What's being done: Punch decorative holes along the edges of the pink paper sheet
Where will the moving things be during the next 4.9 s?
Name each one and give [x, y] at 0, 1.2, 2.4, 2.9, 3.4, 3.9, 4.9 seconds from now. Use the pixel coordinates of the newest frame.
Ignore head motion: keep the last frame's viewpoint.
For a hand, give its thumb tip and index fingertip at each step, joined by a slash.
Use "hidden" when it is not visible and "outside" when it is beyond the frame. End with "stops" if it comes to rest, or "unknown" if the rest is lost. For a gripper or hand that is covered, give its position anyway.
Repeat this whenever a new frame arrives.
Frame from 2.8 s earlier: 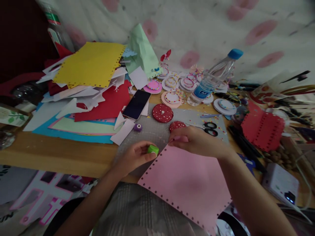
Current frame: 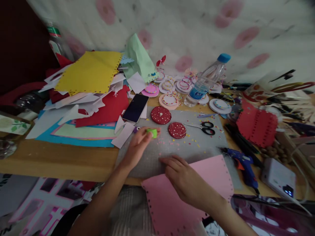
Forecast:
pink paper sheet: [186, 205] [185, 192] [187, 196] [187, 197] [186, 197] [187, 196] [187, 193]
green craft hole punch: [153, 133] [151, 153] [154, 157] stops
left hand: [152, 133]/[157, 133] [155, 150]/[155, 154] [161, 162]/[154, 165] [162, 162]/[155, 165] [162, 162]/[156, 165] [163, 168]/[155, 169] [163, 165]/[158, 166]
right hand: [173, 173]/[166, 175] [169, 157]/[175, 167] [169, 160]/[180, 166] [169, 161]/[180, 167] [169, 160]/[175, 166] [168, 161]/[173, 167] [169, 157]/[174, 162]

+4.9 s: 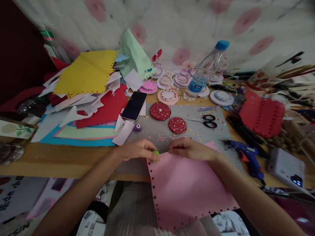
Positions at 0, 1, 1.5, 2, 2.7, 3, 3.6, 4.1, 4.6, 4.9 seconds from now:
pink paper sheet: [188, 187] [193, 185] [193, 176] [194, 171] [191, 173] [191, 173] [185, 172] [182, 173] [186, 177] [189, 171]
green craft hole punch: [156, 154] [156, 153] [158, 152] [154, 147] [158, 143] [158, 141] [155, 142] [153, 142] [156, 145] [154, 149]
left hand: [163, 160]/[158, 162] [162, 160]/[158, 159] [157, 157]/[160, 154] [156, 154]/[156, 151] [164, 148]/[160, 149] [164, 146]/[163, 143] [161, 148]/[157, 147] [161, 148]/[156, 148] [160, 153]/[158, 150] [159, 159]/[153, 154]
right hand: [168, 153]/[174, 158] [171, 150]/[171, 153] [160, 163]/[150, 148] [171, 150]/[169, 144] [173, 141]/[170, 144] [172, 139]/[170, 143] [164, 142]/[164, 145] [163, 142]/[163, 146] [160, 160]/[155, 144] [165, 146]/[163, 152]

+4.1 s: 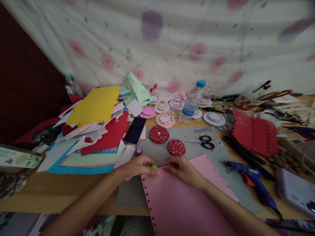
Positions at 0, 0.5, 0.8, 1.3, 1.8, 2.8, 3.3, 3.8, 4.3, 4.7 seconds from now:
pink paper sheet: [186, 203] [190, 208] [192, 200] [193, 201] [192, 204] [196, 205] [186, 209] [184, 211] [183, 216] [181, 209]
green craft hole punch: [154, 168] [157, 170] [156, 175] [156, 172] [156, 172] [159, 169] [157, 166] [163, 168] [172, 169] [173, 163]
left hand: [162, 174]/[158, 174] [162, 179]/[160, 176] [161, 186]/[155, 180] [161, 182]/[161, 173] [160, 180]/[161, 172] [160, 176]/[163, 170] [164, 169]/[160, 174] [173, 175]/[171, 170] [157, 180]/[159, 169] [155, 171]/[156, 174]
right hand: [164, 167]/[165, 171] [162, 187]/[156, 170] [166, 172]/[165, 178] [166, 170]/[166, 175] [166, 170]/[162, 175] [162, 184]/[157, 161] [171, 169]/[171, 174] [168, 177]/[161, 165] [172, 175]/[170, 164] [174, 170]/[171, 158]

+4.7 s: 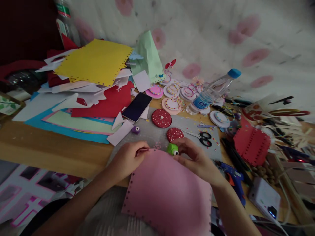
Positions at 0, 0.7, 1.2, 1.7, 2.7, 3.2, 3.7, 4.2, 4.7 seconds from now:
pink paper sheet: [170, 193] [173, 194] [172, 203] [172, 206] [169, 204] [168, 199] [167, 200] [165, 191] [160, 188]
green craft hole punch: [173, 149] [175, 153] [184, 159] [177, 161] [168, 156] [167, 154] [166, 154] [169, 153] [171, 155]
left hand: [151, 153]/[151, 156] [157, 145]/[156, 128] [162, 163]/[169, 160] [165, 164]/[170, 165] [158, 156]/[161, 156] [153, 153]/[155, 153] [152, 153]/[154, 153] [150, 151]/[152, 150] [144, 149]/[146, 148]
right hand: [173, 157]/[171, 145] [177, 159]/[174, 146] [184, 169]/[181, 153] [181, 171]/[172, 157] [164, 163]/[164, 158] [163, 163]/[163, 156] [162, 158]/[162, 156] [165, 158]/[165, 154] [168, 162]/[169, 159]

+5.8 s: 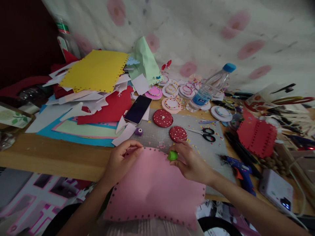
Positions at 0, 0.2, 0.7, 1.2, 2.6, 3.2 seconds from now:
pink paper sheet: [157, 185] [158, 185] [153, 183] [152, 182] [150, 180] [149, 173]
green craft hole punch: [173, 156] [172, 155] [174, 154] [176, 154] [181, 153] [198, 144]
left hand: [141, 149]/[141, 148] [139, 148]/[139, 148] [135, 147]/[135, 146] [133, 146]/[132, 144] [127, 143]/[125, 141] [122, 141]/[121, 140]
right hand: [170, 159]/[171, 158] [169, 160]/[170, 158] [171, 157]/[172, 157] [173, 157]/[174, 157] [178, 156]/[178, 156] [197, 149]/[192, 141]

